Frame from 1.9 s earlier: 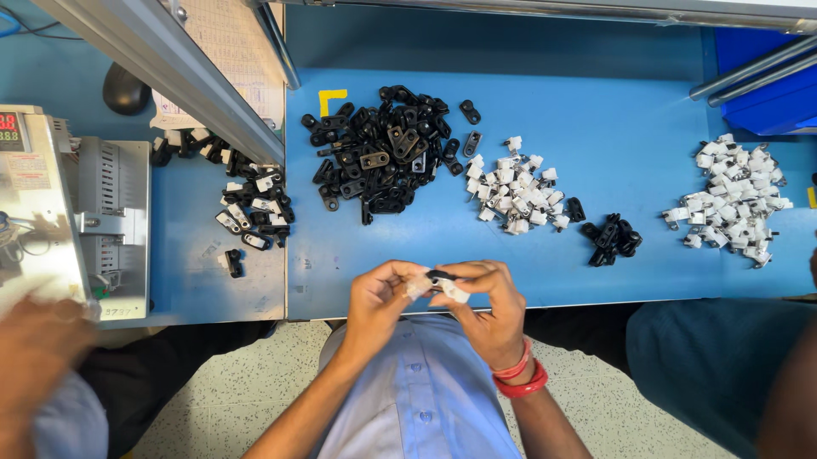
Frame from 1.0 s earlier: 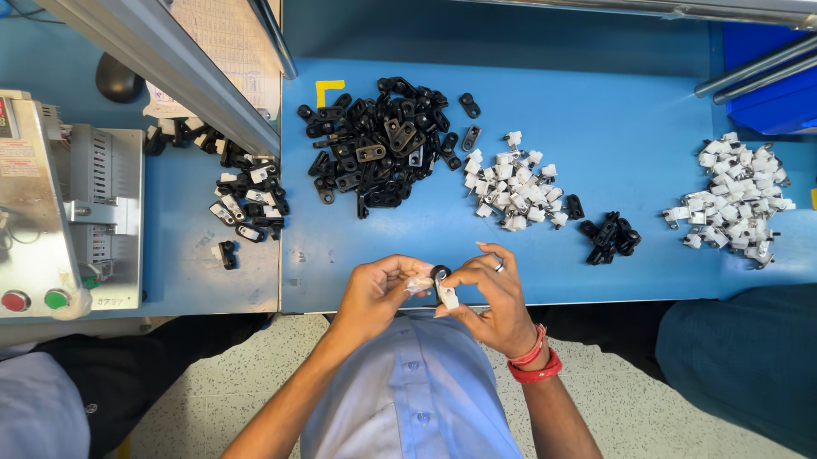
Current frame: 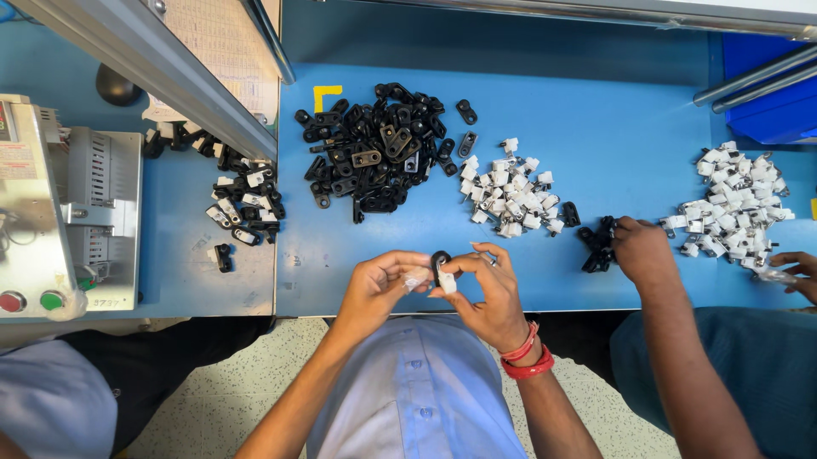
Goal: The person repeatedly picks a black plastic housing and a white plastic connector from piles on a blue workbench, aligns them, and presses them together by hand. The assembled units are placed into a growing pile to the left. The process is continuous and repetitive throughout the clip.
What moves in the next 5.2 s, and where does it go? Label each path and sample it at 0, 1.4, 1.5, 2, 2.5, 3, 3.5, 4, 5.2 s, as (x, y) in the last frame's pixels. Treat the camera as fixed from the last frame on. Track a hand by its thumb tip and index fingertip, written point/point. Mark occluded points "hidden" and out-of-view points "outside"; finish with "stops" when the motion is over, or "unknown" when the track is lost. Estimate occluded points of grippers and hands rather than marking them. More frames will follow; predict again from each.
black plastic housing: hidden (361, 229) (387, 243) (424, 279) (423, 304) (421, 284) (420, 326) (423, 294) (443, 300)
white plastic connector: hidden (468, 238) (443, 251) (440, 270) (445, 303) (438, 281) (439, 322) (434, 296) (465, 306)
left hand: (418, 274)/(429, 258) (356, 244)/(352, 223) (378, 258)/(378, 235) (412, 280)/(412, 252) (422, 292)/(424, 292) (414, 298)/(407, 278) (418, 311)/(423, 310) (410, 304)/(408, 298) (421, 301)/(433, 295)
right hand: (439, 290)/(448, 270) (466, 242)/(469, 229) (444, 257)/(443, 241) (438, 276)/(444, 256) (451, 302)/(440, 290) (439, 288)/(443, 263) (446, 319)/(437, 313) (433, 302)/(439, 276) (450, 305)/(472, 298)

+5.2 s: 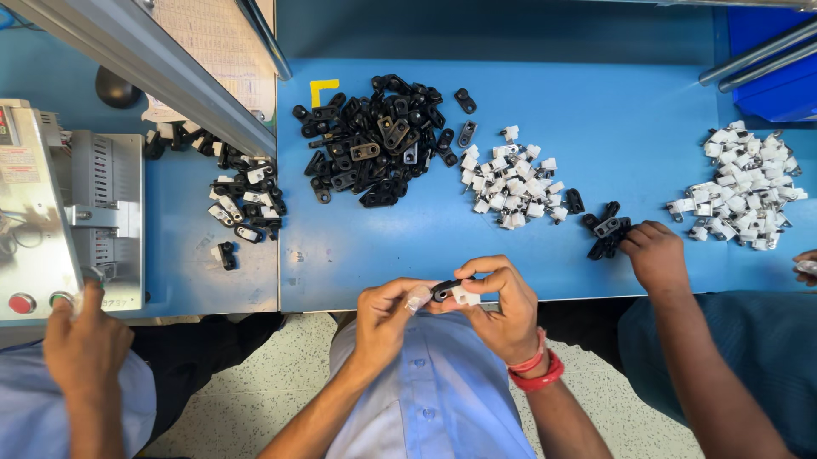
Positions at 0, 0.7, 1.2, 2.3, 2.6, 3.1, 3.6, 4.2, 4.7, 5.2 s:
black plastic housing: (444, 289) (413, 298) (441, 283) hidden hidden hidden hidden hidden hidden hidden
white plastic connector: (466, 295) (418, 321) (447, 304) hidden hidden hidden hidden hidden hidden hidden
black plastic housing: hidden hidden hidden hidden hidden (308, 195) (418, 275) (419, 304) (426, 267) (459, 270)
white plastic connector: hidden hidden hidden hidden (447, 194) (438, 238) (426, 262) (436, 299) (436, 278) (466, 278)
left hand: (423, 292)/(435, 286) (404, 271)/(412, 288) (419, 300)/(431, 277) (221, 200)/(201, 165) (314, 220)/(298, 193) (320, 196)/(307, 186) (395, 283)/(402, 260) (415, 289)/(420, 293) (417, 280)/(416, 265) (438, 281)/(449, 276)
right hand: (451, 294)/(473, 287) (402, 345)/(423, 311) (430, 333)/(450, 294) (455, 157)/(476, 129) (450, 206)/(444, 187) (426, 246)/(439, 232) (416, 270)/(427, 250) (445, 296)/(430, 286) (427, 293)/(438, 261) (454, 285)/(476, 273)

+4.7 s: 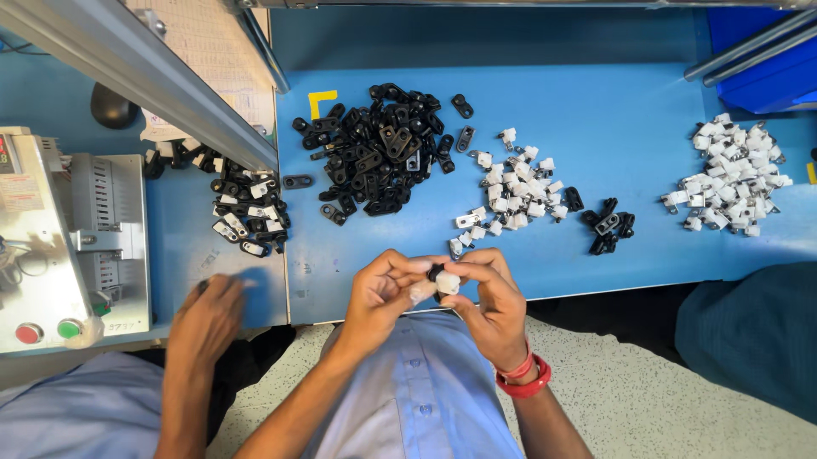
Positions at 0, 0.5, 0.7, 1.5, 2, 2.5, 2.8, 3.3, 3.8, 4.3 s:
black plastic housing: (437, 273) (468, 274) (469, 273) (442, 288) (454, 278) (423, 270) (438, 288) (445, 280) (433, 282) (455, 276)
white plastic connector: (448, 283) (476, 282) (475, 282) (452, 293) (466, 284) (435, 286) (447, 308) (452, 301) (441, 303) (462, 298)
left hand: (428, 286)/(426, 271) (446, 286)/(456, 279) (458, 281)/(462, 283) (431, 288)/(430, 291) (437, 293)/(441, 289) (409, 271)/(415, 266) (421, 280)/(432, 279) (428, 280)/(435, 272) (411, 287)/(423, 272) (428, 292)/(440, 277)
right hand: (440, 298)/(449, 267) (465, 289)/(487, 276) (466, 295)/(489, 279) (439, 303)/(464, 285) (449, 297)/(483, 278) (419, 306)/(443, 279) (430, 335)/(446, 294) (435, 327)/(455, 289) (421, 332)/(445, 292) (437, 328)/(464, 285)

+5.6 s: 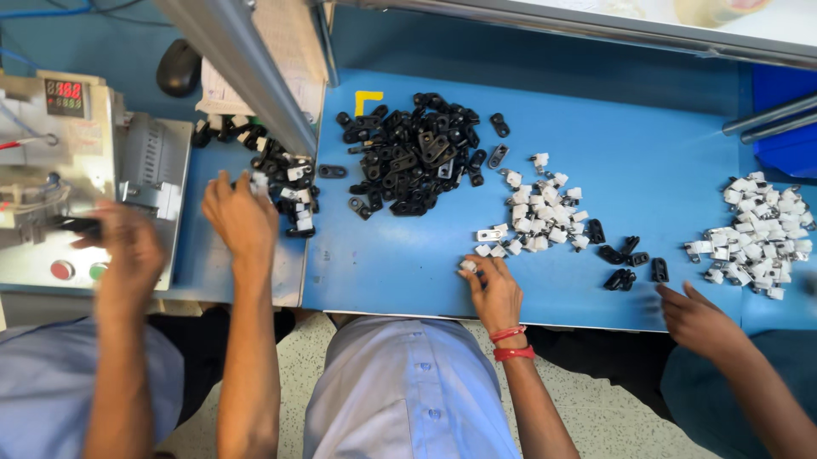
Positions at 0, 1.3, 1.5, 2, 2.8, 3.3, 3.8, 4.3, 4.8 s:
black plastic housing: hidden (459, 331) (458, 282) (467, 286) (452, 282) (427, 301) (438, 281) (444, 278) (446, 281)
white plastic connector: (468, 266) (460, 316) (466, 286) (475, 296) (471, 293) (434, 313) (442, 302) (448, 297) (451, 301)
left hand: (253, 190)/(244, 165) (439, 315)/(440, 305) (439, 300)/(441, 291) (455, 300)/(461, 294) (429, 278)/(440, 282) (420, 288)/(425, 290) (425, 287)/(433, 278) (423, 284)/(435, 277) (427, 296)/(438, 281)
right hand: (462, 272)/(469, 259) (467, 317)/(454, 299) (471, 293)/(467, 269) (464, 305)/(486, 286) (460, 293)/(477, 283) (422, 330)/(436, 302) (429, 324)/(448, 292) (431, 313)/(453, 286) (433, 319)/(455, 290)

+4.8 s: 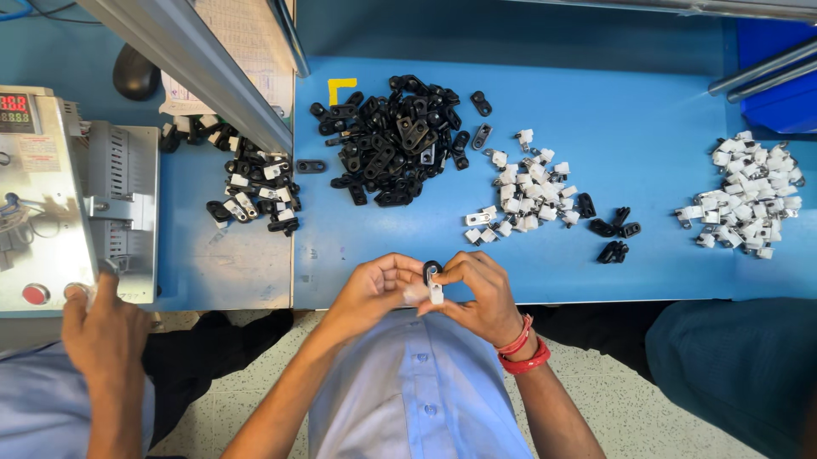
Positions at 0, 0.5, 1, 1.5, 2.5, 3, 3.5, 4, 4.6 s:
white plastic connector: (437, 292) (430, 271) hidden hidden hidden hidden hidden hidden hidden
black plastic housing: hidden hidden hidden (362, 232) (434, 317) (446, 276) (456, 268) (450, 266) (440, 281)
white plastic connector: hidden hidden (465, 222) (454, 269) (456, 311) (460, 280) (458, 280) (463, 277) (450, 305)
left hand: (414, 287)/(424, 272) (410, 278)/(418, 253) (284, 204)/(268, 177) (367, 239)/(360, 223) (425, 292)/(438, 307) (441, 289)/(433, 271) (439, 271)/(445, 274) (437, 264)/(446, 264) (431, 282)/(432, 279)
right hand: (420, 312)/(440, 280) (428, 285)/(426, 260) (462, 226)/(461, 218) (437, 281)/(454, 266) (461, 311)/(459, 304) (456, 293)/(457, 262) (452, 286)/(469, 277) (458, 274)/(468, 264) (431, 325)/(452, 290)

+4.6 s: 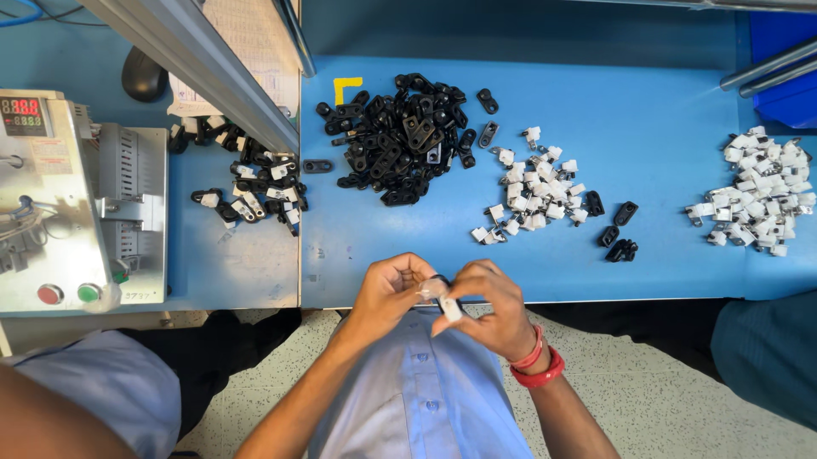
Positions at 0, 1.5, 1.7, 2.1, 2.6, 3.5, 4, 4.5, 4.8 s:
black plastic housing: (440, 283) (448, 250) (448, 256) (464, 268) (444, 280) (459, 286) (362, 242) hidden hidden
white plastic connector: (451, 307) (458, 246) (457, 250) (453, 263) (451, 288) (461, 303) (371, 240) hidden hidden
white plastic connector: (480, 233) (480, 233) (480, 233) (480, 233) (480, 233) (480, 233) (480, 233) (465, 241) (469, 244)
left hand: (432, 284)/(433, 281) (381, 278)/(381, 270) (409, 278)/(408, 269) (448, 291)/(459, 278) (421, 282)/(429, 280) (439, 299)/(449, 278) (357, 253)/(358, 235) (316, 201)/(305, 174) (314, 183)/(313, 162)
right hand: (432, 327)/(452, 293) (455, 268)/(465, 239) (433, 265)/(441, 241) (470, 265)/(463, 248) (449, 302)/(468, 283) (440, 332)/(469, 292) (439, 274)/(444, 240) (466, 252)/(468, 235) (473, 252)/(473, 239)

